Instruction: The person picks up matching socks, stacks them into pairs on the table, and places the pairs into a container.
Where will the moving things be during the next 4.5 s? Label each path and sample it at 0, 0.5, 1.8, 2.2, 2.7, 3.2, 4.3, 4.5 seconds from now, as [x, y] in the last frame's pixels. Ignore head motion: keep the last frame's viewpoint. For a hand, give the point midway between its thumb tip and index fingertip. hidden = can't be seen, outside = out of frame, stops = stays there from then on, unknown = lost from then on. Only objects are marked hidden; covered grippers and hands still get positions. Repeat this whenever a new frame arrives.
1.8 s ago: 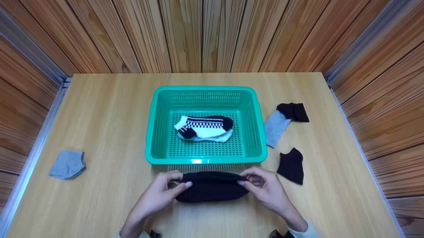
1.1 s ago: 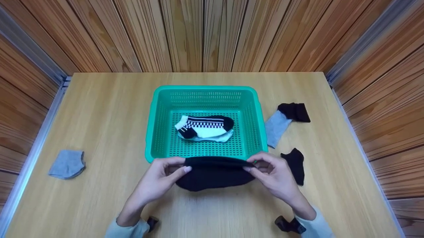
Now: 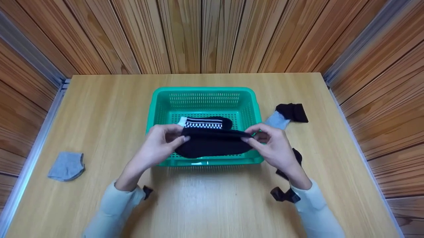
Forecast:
pair of black socks: [213, 142] [211, 131] [202, 119] [202, 127] stops
left hand: [192, 138] [190, 128] [183, 113] [186, 120] [186, 120] [184, 118] [183, 109] [176, 110]
right hand: [248, 138] [243, 127] [228, 116] [229, 124] [228, 124] [227, 121] [253, 112] [256, 114]

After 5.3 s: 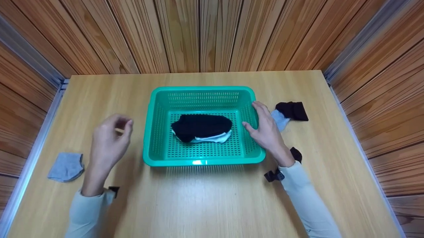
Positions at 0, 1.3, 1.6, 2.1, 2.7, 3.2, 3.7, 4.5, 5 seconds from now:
gray ankle sock: [66, 167] [71, 161] [71, 162] [72, 162] [94, 161] [112, 168] [122, 168] [153, 176] [185, 186]
left hand: [135, 122] [73, 161] [75, 164] [75, 166] [100, 162] [117, 166] [127, 166] [162, 176] [194, 186]

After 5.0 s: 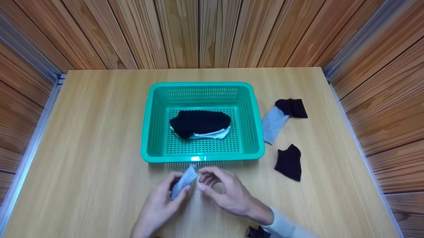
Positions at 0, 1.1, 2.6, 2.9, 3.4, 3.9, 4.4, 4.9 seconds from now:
gray ankle sock: [184, 182] [207, 187] [209, 193] [210, 196] stops
left hand: [193, 182] [207, 177] [190, 187] [193, 192] [190, 197] [190, 195] [178, 181] [175, 170]
right hand: [202, 180] [212, 179] [233, 186] [235, 185] [238, 188] [239, 184] [256, 172] [269, 153]

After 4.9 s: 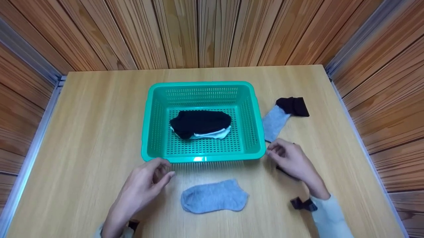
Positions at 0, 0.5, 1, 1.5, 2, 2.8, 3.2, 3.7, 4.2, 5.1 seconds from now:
gray ankle sock: [275, 122] [275, 122] [275, 122] [272, 121] [271, 122] [279, 111] [278, 114] [281, 132] [275, 156] [225, 187]
left hand: [175, 171] [168, 146] [166, 118] [163, 109] [163, 109] [164, 112] [164, 111] [163, 111] [162, 109] [214, 173]
right hand: [270, 152] [279, 129] [278, 125] [278, 122] [274, 124] [290, 107] [291, 110] [292, 126] [282, 152] [231, 182]

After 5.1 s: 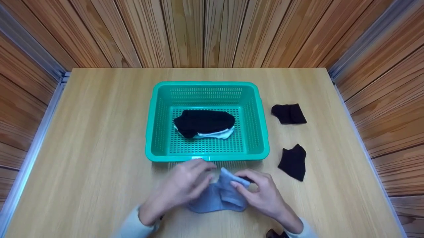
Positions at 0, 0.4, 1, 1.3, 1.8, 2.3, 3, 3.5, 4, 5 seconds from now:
gray ankle sock: [231, 186] [229, 186] [223, 185] [220, 192] [212, 187] [205, 193] [205, 193] [205, 197] [219, 197] [219, 187]
left hand: [218, 172] [231, 199] [223, 189] [220, 188] [198, 174] [188, 189] [189, 187] [208, 193] [215, 189] [199, 190]
right hand: [235, 181] [232, 179] [225, 186] [223, 190] [234, 183] [234, 188] [229, 189] [215, 199] [218, 194] [242, 182]

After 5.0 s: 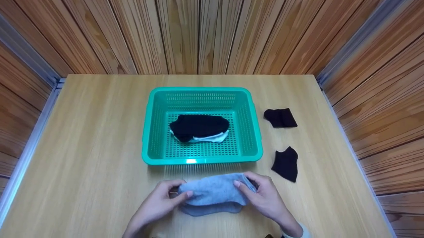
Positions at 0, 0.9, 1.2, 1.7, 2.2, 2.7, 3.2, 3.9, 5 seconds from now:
gray ankle sock: [212, 209] [212, 209] [212, 209] [212, 201] [212, 194] [211, 195] [213, 194] [214, 180] [209, 146]
gray ankle sock: [215, 189] [211, 198] [211, 200] [211, 200] [212, 192] [211, 193] [213, 192] [215, 184] [210, 146]
left hand: [196, 192] [191, 202] [192, 200] [194, 201] [195, 191] [191, 189] [191, 192] [191, 181] [186, 144]
right hand: [237, 183] [236, 188] [236, 190] [236, 192] [236, 189] [239, 191] [238, 187] [245, 176] [239, 142]

